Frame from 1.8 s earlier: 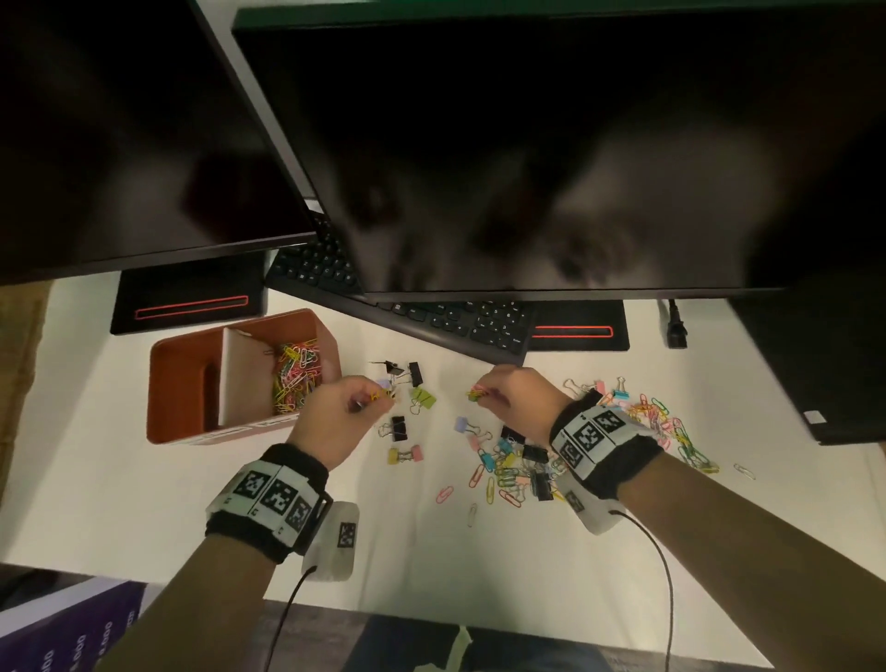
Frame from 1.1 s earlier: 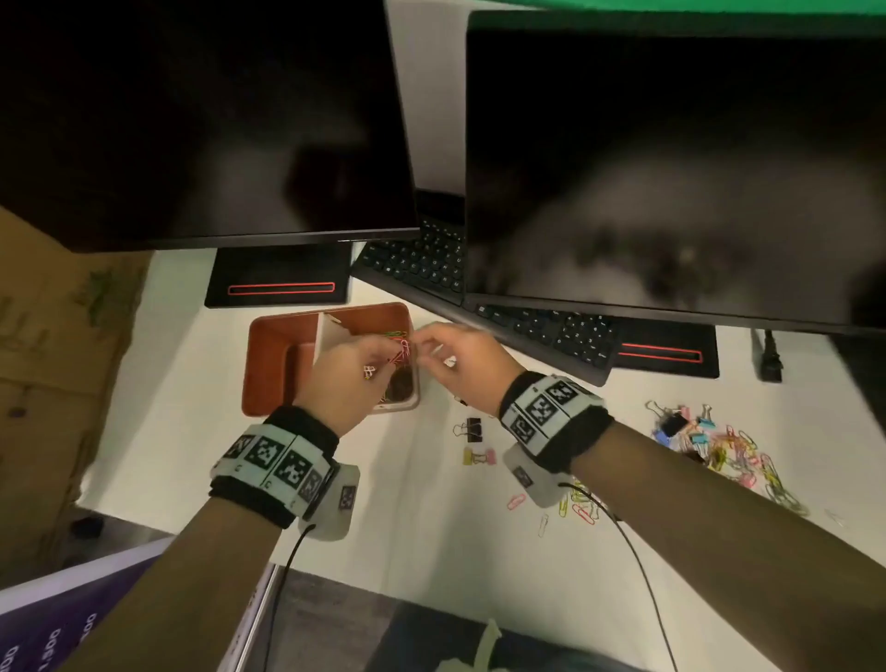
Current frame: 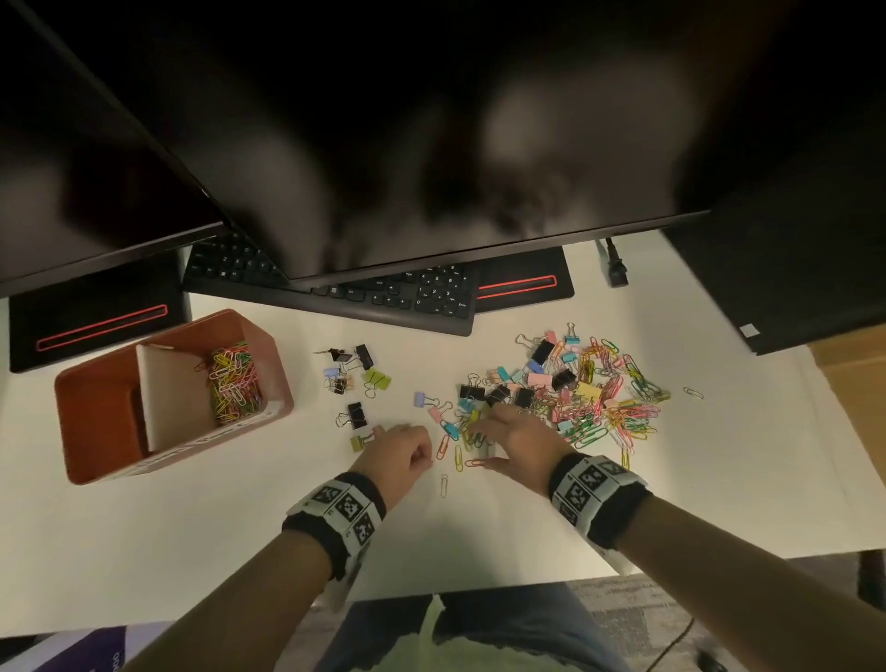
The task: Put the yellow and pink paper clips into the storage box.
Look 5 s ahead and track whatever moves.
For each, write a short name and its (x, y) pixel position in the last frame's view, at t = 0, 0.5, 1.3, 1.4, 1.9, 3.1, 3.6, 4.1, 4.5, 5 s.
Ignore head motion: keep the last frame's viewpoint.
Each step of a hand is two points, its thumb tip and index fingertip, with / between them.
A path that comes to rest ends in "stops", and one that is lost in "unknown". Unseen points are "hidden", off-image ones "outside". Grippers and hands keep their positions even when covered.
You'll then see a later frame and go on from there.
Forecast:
teal binder clip: (451, 431) (451, 431) (458, 420) (458, 412) (454, 440) stops
left hand: (430, 453)/(427, 454) (444, 435)/(444, 436) (446, 426)/(447, 421) (443, 422)/(446, 420) (443, 417)/(461, 398) (447, 411)/(448, 407) (447, 410)/(449, 408) (440, 425)/(441, 418) (453, 483)/(445, 473) (439, 464)/(439, 460)
right hand: (482, 464)/(467, 427) (488, 452)/(480, 434) (495, 431)/(487, 428) (497, 430)/(494, 432) (484, 453)/(480, 455) (488, 439)/(489, 443) (479, 426)/(459, 412) (492, 446)/(462, 427) (479, 427)/(478, 433) (490, 432)/(481, 431)

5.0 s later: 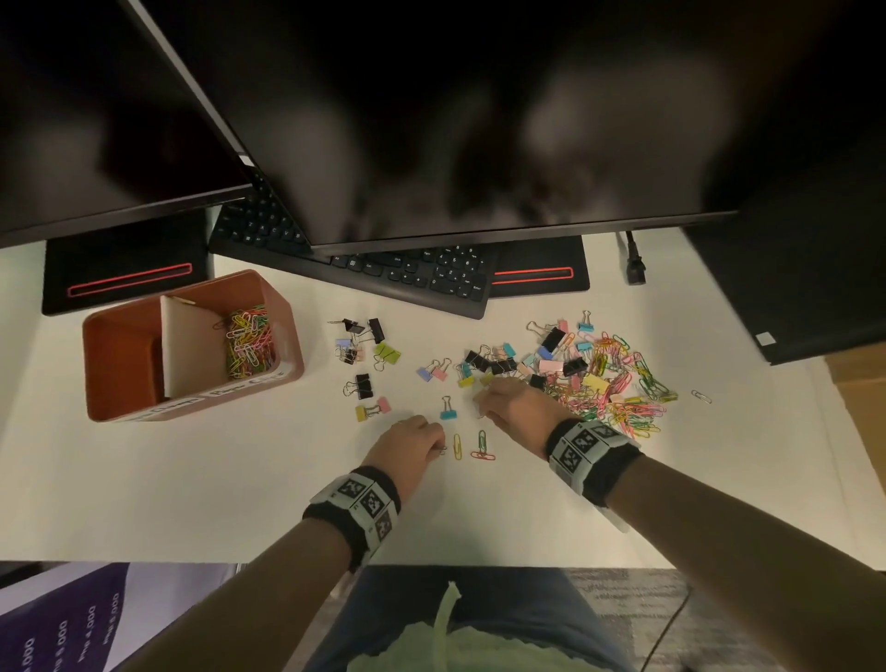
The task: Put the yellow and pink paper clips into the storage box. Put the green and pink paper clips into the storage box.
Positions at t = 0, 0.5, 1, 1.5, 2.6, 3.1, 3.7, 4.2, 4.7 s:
green paper clip: (482, 441) (482, 444) (478, 439) (486, 430) (231, 321) hidden hidden hidden hidden
left hand: (440, 440)/(440, 437) (454, 438)/(465, 421) (449, 429)/(449, 426) (465, 435)/(461, 429) (229, 340)/(223, 335) (307, 337)/(316, 329) (489, 435)/(489, 424) (502, 426)/(502, 428) (513, 391)/(506, 393)
right hand: (492, 415)/(484, 414) (497, 454)/(475, 433) (490, 432)/(485, 432) (501, 429)/(497, 432) (240, 318)/(237, 314) (318, 338)/(307, 313) (611, 449)/(598, 413) (625, 444)/(621, 402) (624, 416)/(612, 388)

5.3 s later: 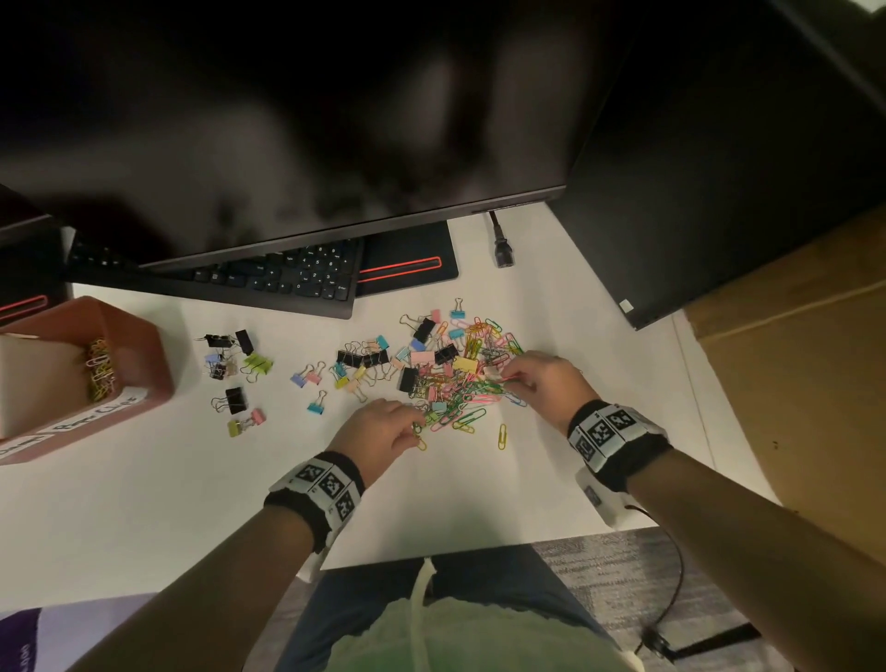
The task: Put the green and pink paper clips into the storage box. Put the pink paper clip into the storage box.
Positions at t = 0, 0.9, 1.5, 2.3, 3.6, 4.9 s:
bunch of green and pink paper clips: hidden hidden hidden (450, 406) (233, 342) hidden
few pink paper clips: hidden hidden (492, 398) (494, 400) (323, 349) hidden
left hand: (418, 437)/(422, 420) (396, 421)/(402, 406) (393, 420)/(395, 420) (448, 412)/(452, 393) (226, 371)/(218, 368) (382, 368)/(390, 344)
right hand: (508, 387)/(504, 375) (499, 395)/(494, 388) (501, 400)/(494, 390) (500, 405)/(499, 400) (326, 354)/(317, 349) (434, 365)/(430, 332)

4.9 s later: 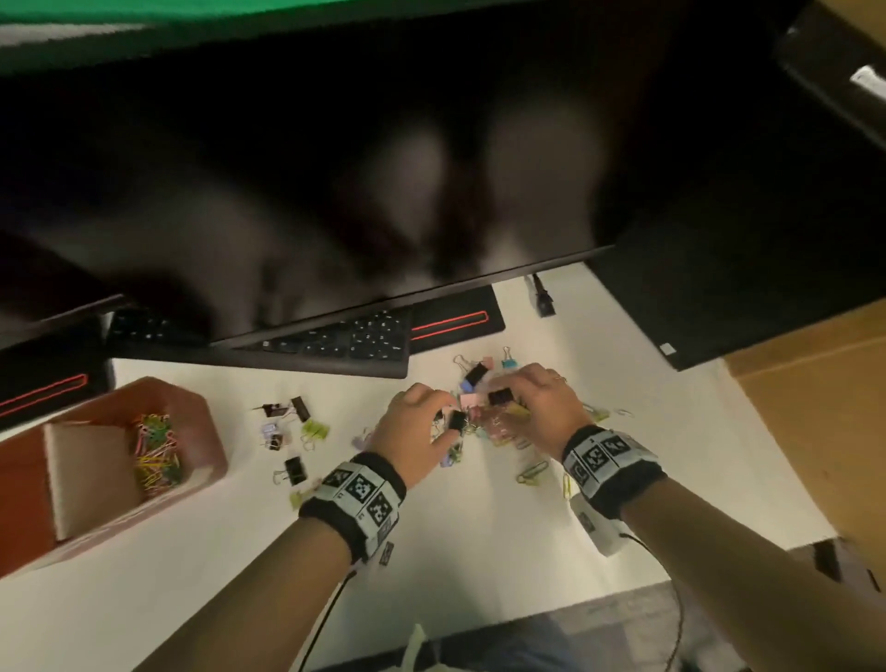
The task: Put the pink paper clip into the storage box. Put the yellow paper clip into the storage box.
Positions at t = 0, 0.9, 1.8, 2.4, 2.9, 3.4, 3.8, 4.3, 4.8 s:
black binder clip: (500, 396) (554, 368) (575, 368) stops
yellow binder clip: (515, 410) hidden (561, 362) stops
bunch of orange and pink paper clips: hidden hidden (475, 428) (478, 422) (383, 412) (95, 459) hidden hidden hidden
pink paper clip: hidden hidden hidden (500, 415) (432, 416) (97, 441) hidden hidden hidden
left hand: (453, 429)/(457, 404) (466, 419)/(468, 398) (470, 424)/(468, 422) (472, 422)/(468, 415) (384, 425)/(385, 417) (103, 465)/(100, 452) (247, 431)/(248, 404) (445, 433)/(434, 413) (415, 446)/(431, 423)
right hand: (497, 421)/(490, 387) (569, 366)/(562, 363) (517, 432)/(504, 416) (511, 420)/(506, 419) (446, 405)/(441, 401) (105, 451)/(104, 426) (321, 426)/(311, 414) (475, 408)/(451, 405) (482, 411)/(470, 408)

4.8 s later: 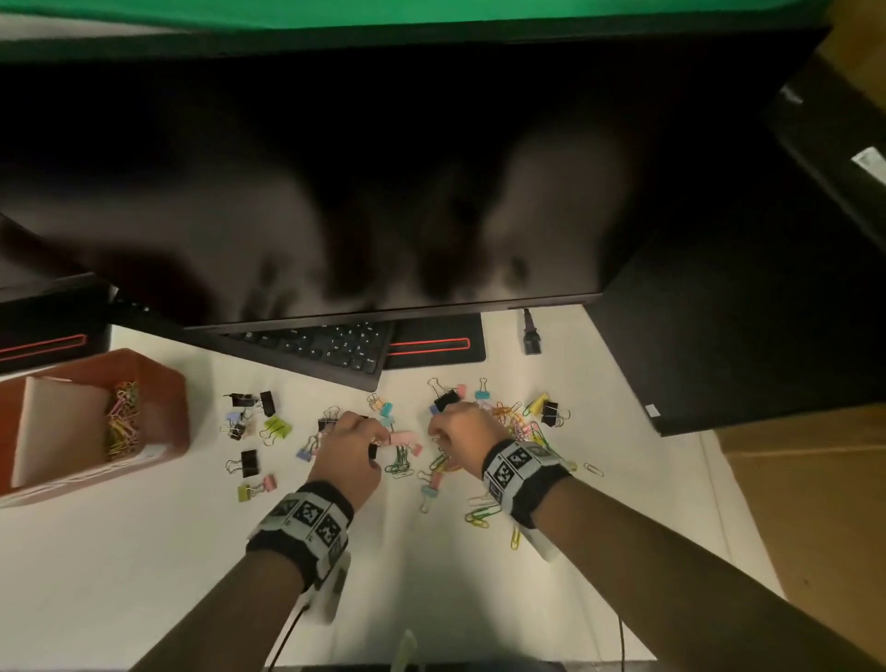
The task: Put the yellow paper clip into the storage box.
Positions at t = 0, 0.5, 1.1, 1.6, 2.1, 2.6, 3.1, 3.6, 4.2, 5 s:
bunch of mostly yellow paper clips: hidden hidden (478, 443) (482, 443) (476, 442) (472, 447) (474, 438) (465, 442) (461, 449) (471, 450)
bunch of green and white paper clips: hidden hidden (411, 451) (415, 450) (419, 450) (446, 449) (446, 445) hidden hidden hidden
left hand: (367, 462)/(389, 442) (404, 463)/(404, 426) (405, 449)/(406, 443) (400, 449)/(405, 444) (398, 450)/(406, 448) (438, 446)/(455, 425) (435, 441)/(443, 433) (435, 438)/(438, 436) (430, 444)/(436, 444) (428, 442)/(434, 441)
right hand: (444, 439)/(433, 433) (479, 441)/(479, 441) (473, 450)/(459, 427) (478, 452)/(470, 427) (485, 462)/(467, 429) (483, 453)/(471, 434) (484, 441)/(477, 432) (478, 439)/(466, 436) (479, 444)/(468, 443) (478, 445)/(473, 448)

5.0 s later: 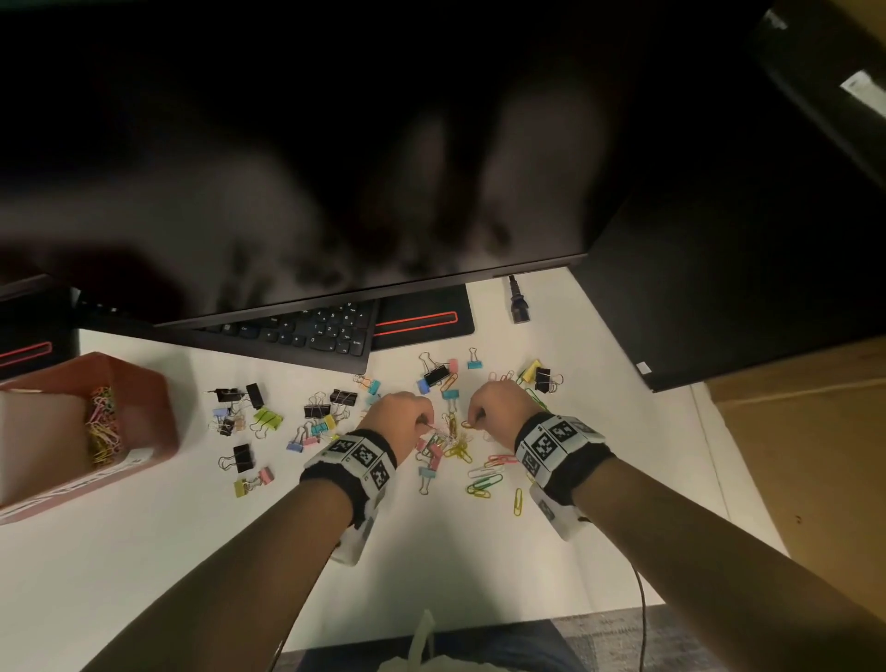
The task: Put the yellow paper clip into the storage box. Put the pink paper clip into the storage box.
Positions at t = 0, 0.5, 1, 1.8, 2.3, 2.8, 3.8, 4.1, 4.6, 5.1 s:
bunch of mostly yellow paper clips: (468, 424) (377, 413) (31, 409) hidden hidden hidden hidden hidden hidden hidden
bunch of green and white paper clips: hidden (307, 425) (70, 424) hidden hidden hidden hidden hidden hidden hidden
bunch of pink paper clips: hidden hidden hidden hidden hidden (484, 411) (481, 418) (473, 421) (470, 423) (467, 425)
bunch of yellow paper clips: hidden hidden hidden hidden hidden (461, 451) (462, 430) (454, 419) stops
left hand: (424, 420)/(430, 419) (309, 433)/(311, 429) (63, 432)/(56, 427) (330, 395)/(343, 382) (434, 387)/(445, 363) (429, 387)/(427, 376) (457, 432)/(452, 403) (450, 419)/(451, 409) (447, 430)/(447, 404) (447, 419)/(446, 405)
right hand: (474, 419)/(470, 421) (387, 405)/(378, 410) (42, 406)/(32, 402) (421, 420)/(413, 405) (481, 398)/(459, 374) (498, 416)/(480, 399) (489, 433)/(472, 400) (480, 427)/(474, 408) (485, 417)/(475, 413) (482, 416)/(474, 416)

